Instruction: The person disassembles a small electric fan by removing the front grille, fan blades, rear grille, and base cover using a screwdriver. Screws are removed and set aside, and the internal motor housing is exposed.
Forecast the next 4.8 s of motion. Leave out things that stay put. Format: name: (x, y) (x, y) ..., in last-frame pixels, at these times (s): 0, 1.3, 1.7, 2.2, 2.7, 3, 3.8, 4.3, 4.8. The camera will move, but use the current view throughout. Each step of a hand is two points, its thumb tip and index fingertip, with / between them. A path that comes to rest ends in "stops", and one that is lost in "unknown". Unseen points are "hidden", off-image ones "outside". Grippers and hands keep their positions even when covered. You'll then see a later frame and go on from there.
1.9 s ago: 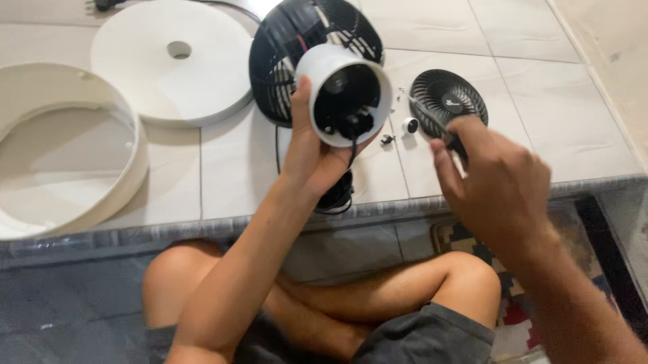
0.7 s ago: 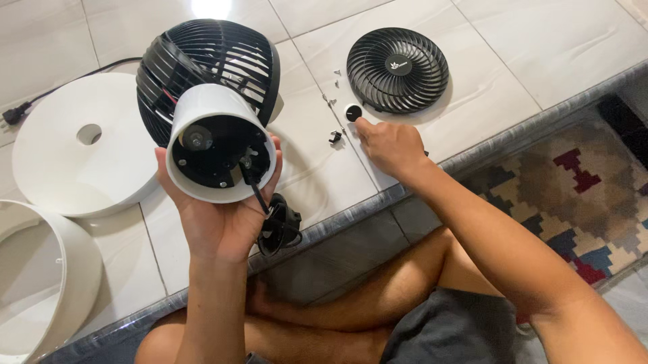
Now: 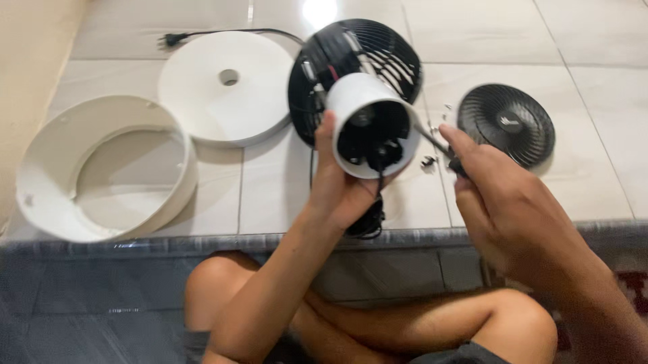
fan body with white housing and black rear grille: (361, 95) (354, 96) (354, 93) (349, 96) stops
black-handled screwdriver: (448, 156) (361, 151) (346, 147) (354, 158) (359, 149) (355, 147) (344, 143) (352, 146) (387, 155)
black mounting plate with small silver motor: (373, 135) (377, 127) (385, 122) (380, 126) (378, 124) (386, 114) (372, 121) (376, 123) (376, 130)
small silver screw: hidden (336, 137) (337, 139) (337, 141) (338, 138) (337, 138) (332, 138) (336, 140) (372, 140)
left hand: (324, 116)/(377, 111) (329, 119)/(384, 120) (331, 119)/(385, 119) (331, 120)/(385, 119) (329, 119)/(382, 116) (326, 114)/(390, 123) (328, 117)/(379, 114) stops
right hand: (458, 180)/(447, 124) (363, 168)/(375, 150) (358, 180)/(358, 150) (369, 178)/(380, 157) (371, 172)/(397, 179) (346, 163)/(365, 153) (366, 163)/(384, 164) (374, 168)/(386, 160) (375, 156)/(385, 144)

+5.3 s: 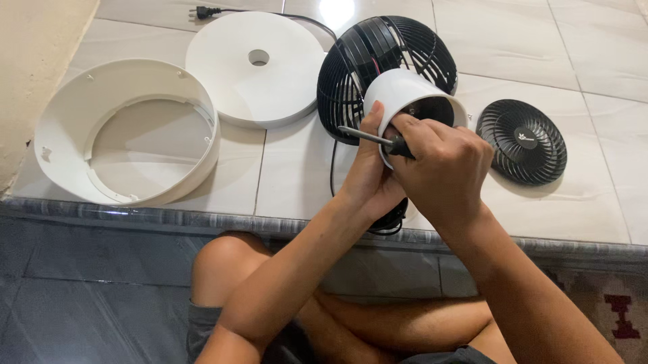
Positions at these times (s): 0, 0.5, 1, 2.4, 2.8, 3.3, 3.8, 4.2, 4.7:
fan body with white housing and black rear grille: (395, 90) (402, 92) (415, 97) (396, 95) stops
black-handled screwdriver: (385, 143) (514, 159) (493, 176) (421, 187) (418, 189) (410, 174) (415, 181) stops
black mounting plate with small silver motor: (427, 111) (411, 133) (405, 134) (413, 134) (414, 136) stops
small silver screw: (449, 140) (472, 144) (473, 172) hidden hidden hidden hidden hidden hidden
left hand: (373, 112)/(421, 126) (365, 108)/(415, 108) (373, 110)/(417, 115) (369, 111)/(417, 116) (371, 114)/(417, 119) (374, 120)/(421, 122) (377, 121)/(424, 126) (374, 120)/(417, 123) (373, 117)/(420, 121)
right hand: (389, 131)/(397, 123) (476, 150)/(478, 149) (474, 173)/(475, 174) (424, 202)/(426, 173) (419, 206)/(424, 177) (424, 208)/(418, 177) (421, 200)/(441, 217) (413, 201)/(446, 219) (413, 200)/(453, 221)

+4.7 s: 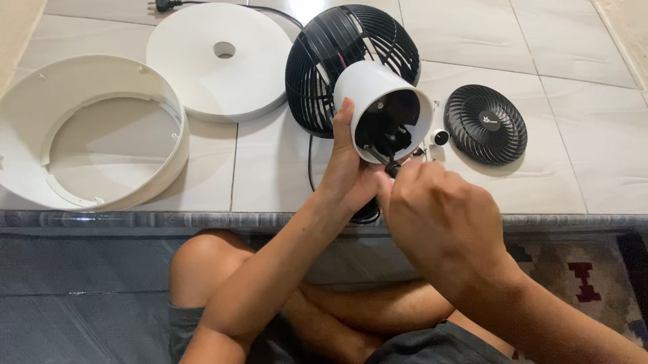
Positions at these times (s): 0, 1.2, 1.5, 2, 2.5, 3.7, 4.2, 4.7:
black-handled screwdriver: (390, 166) (397, 165) (412, 151) (371, 139) (381, 127) (482, 151) (398, 150) (392, 149)
right hand: (385, 184)/(423, 201) (406, 181)/(422, 173) (401, 164)/(416, 165) (365, 144)/(379, 149) (367, 143)/(373, 153) (464, 137)/(461, 144) (384, 135)/(407, 115) (388, 135)/(406, 127)

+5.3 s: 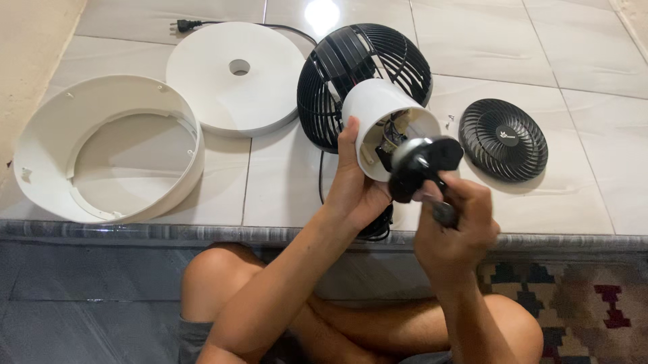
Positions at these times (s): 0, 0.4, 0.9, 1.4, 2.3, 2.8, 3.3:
black-handled screwdriver: (441, 210) (510, 230) (465, 212) (480, 200) (445, 214) (449, 210) (450, 213)
black mounting plate with small silver motor: (423, 168) (448, 193) (434, 198) (442, 202) (409, 197) stops
left hand: (349, 126)/(402, 131) (346, 122)/(396, 123) (346, 121)/(396, 120) (347, 122)/(396, 122) (342, 118)/(391, 119) (350, 124)/(396, 127) (344, 121)/(394, 124)
right hand: (430, 183)/(445, 178) (463, 209)/(467, 200) (442, 215)/(434, 215) (447, 219)/(438, 217) (429, 210)/(417, 219) (430, 209)/(423, 207) (430, 211)/(424, 212)

